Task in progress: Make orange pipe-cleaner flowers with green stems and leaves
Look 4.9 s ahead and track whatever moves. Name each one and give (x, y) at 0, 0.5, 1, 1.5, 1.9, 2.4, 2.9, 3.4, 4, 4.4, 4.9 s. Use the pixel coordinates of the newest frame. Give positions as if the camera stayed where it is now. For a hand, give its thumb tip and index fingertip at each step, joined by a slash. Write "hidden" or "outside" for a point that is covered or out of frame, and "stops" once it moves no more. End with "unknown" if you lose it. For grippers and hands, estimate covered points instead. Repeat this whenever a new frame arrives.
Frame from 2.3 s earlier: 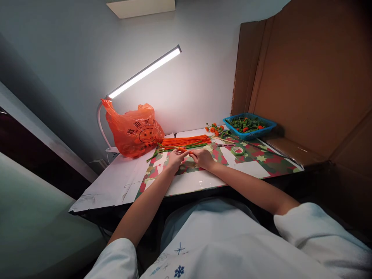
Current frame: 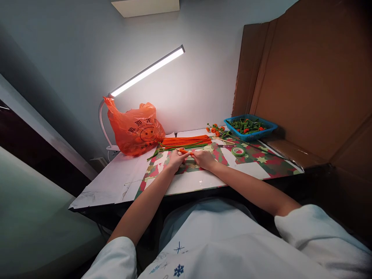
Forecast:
left hand: (192, 154)/(185, 150) (190, 152)/(186, 142) (192, 152)/(184, 147) (189, 151)/(184, 144) (189, 152)/(187, 142) (189, 152)/(187, 143) (187, 152)/(187, 147) (189, 151)/(183, 148) (187, 153)/(187, 151) (186, 150)/(189, 152) (188, 152)/(189, 148)
right hand: (191, 157)/(194, 159) (192, 152)/(192, 159) (192, 154)/(194, 161) (194, 147)/(192, 157) (194, 152)/(199, 160) (191, 154)/(191, 159) (193, 158)/(191, 159) (190, 160)/(193, 159) (190, 163)/(190, 164) (190, 160)/(190, 159) (190, 155)/(190, 155)

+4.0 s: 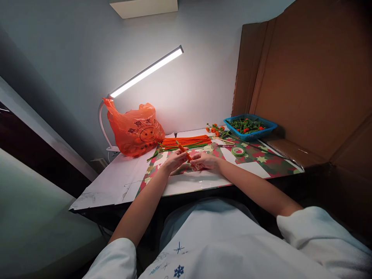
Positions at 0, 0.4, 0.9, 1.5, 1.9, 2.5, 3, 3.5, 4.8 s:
right hand: (190, 163)/(190, 164) (190, 160)/(190, 159) (189, 155)/(190, 155) (188, 159)/(189, 160) (188, 159)/(190, 161) stops

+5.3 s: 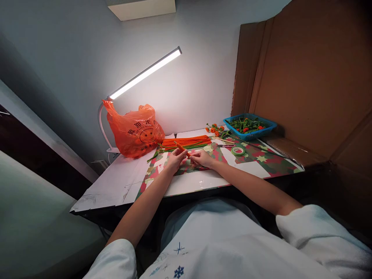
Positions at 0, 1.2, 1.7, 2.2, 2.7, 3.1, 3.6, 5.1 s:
orange pipe cleaner coil: (184, 150) (184, 150) (185, 151) (186, 152) (190, 158) (191, 159) (191, 160) (191, 155)
thin wooden stick: (184, 150) (184, 150) (185, 151) (186, 152) (190, 159) (191, 160) (191, 161) (191, 154)
left hand: (189, 150)/(184, 152) (189, 151)/(184, 152) (188, 150)/(183, 152) (188, 150)/(185, 151) (193, 156)/(191, 158) (194, 158)/(193, 160) (192, 157)/(191, 161) (194, 152)/(193, 157)
right hand: (187, 158)/(192, 162) (187, 158)/(192, 163) (190, 156)/(190, 161) (188, 154)/(191, 156) (189, 152)/(188, 152) (190, 155)/(191, 152) (192, 154)/(191, 151) (193, 151)/(193, 150)

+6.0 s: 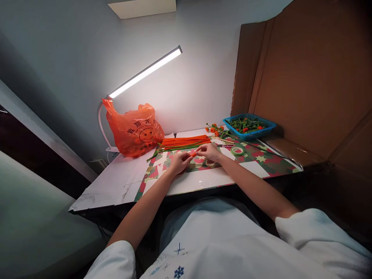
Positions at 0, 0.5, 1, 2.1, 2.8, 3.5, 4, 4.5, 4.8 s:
left hand: (192, 157)/(192, 160) (191, 159)/(191, 161) (186, 151)/(185, 150) (180, 148)/(182, 148) (183, 153)/(185, 151) (188, 155)/(187, 154) (190, 156)/(189, 155) (193, 157)/(190, 158) (194, 158)/(190, 159)
right hand: (194, 155)/(195, 154) (194, 158)/(194, 157) (195, 150)/(197, 149) (202, 147)/(203, 148) (204, 144)/(204, 145) (201, 146)/(201, 145) (194, 151)/(196, 150) (193, 154)/(194, 152) (193, 155)/(193, 153)

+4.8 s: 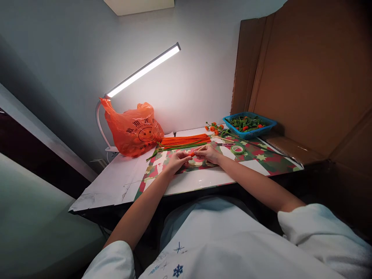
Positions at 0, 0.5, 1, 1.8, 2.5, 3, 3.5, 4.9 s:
orange pipe cleaner coil: (191, 155) (190, 156) (189, 157) (183, 161) (180, 161) (181, 160) (180, 160) (190, 150)
thin wooden stick: (196, 152) (195, 153) (194, 154) (194, 154) (187, 152) (184, 148) (186, 149) (202, 138)
left hand: (193, 157)/(190, 158) (193, 156)/(192, 157) (193, 155)/(192, 156) (181, 144)/(189, 153) (177, 144)/(185, 150) (186, 148)/(189, 150) (181, 146)/(188, 148) (191, 153)/(189, 156)
right hand: (193, 154)/(193, 152) (191, 157)/(191, 155) (191, 157)/(191, 156) (181, 165)/(182, 163) (175, 166)/(177, 163) (175, 164)/(179, 162) (175, 164)/(177, 162) (195, 135)/(195, 142)

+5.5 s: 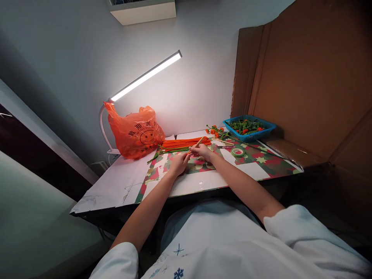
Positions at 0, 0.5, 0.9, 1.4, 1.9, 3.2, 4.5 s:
orange pipe cleaner coil: (188, 154) (181, 158) (175, 160) (177, 159) hidden (177, 156) (180, 155)
thin wooden stick: (195, 146) (202, 137) (189, 153) stops
green pipe cleaner: hidden hidden hidden hidden hidden (195, 126) (203, 143)
left hand: (191, 156)/(190, 161) (182, 148)/(182, 155) (173, 149)/(175, 153) (177, 154)/(176, 150) unknown
right hand: (187, 149)/(191, 151) (198, 139)/(200, 145) (194, 154)/(192, 156) (192, 152)/(192, 151) (190, 153)/(191, 150) (202, 143)/(197, 134) (203, 137)/(194, 134)

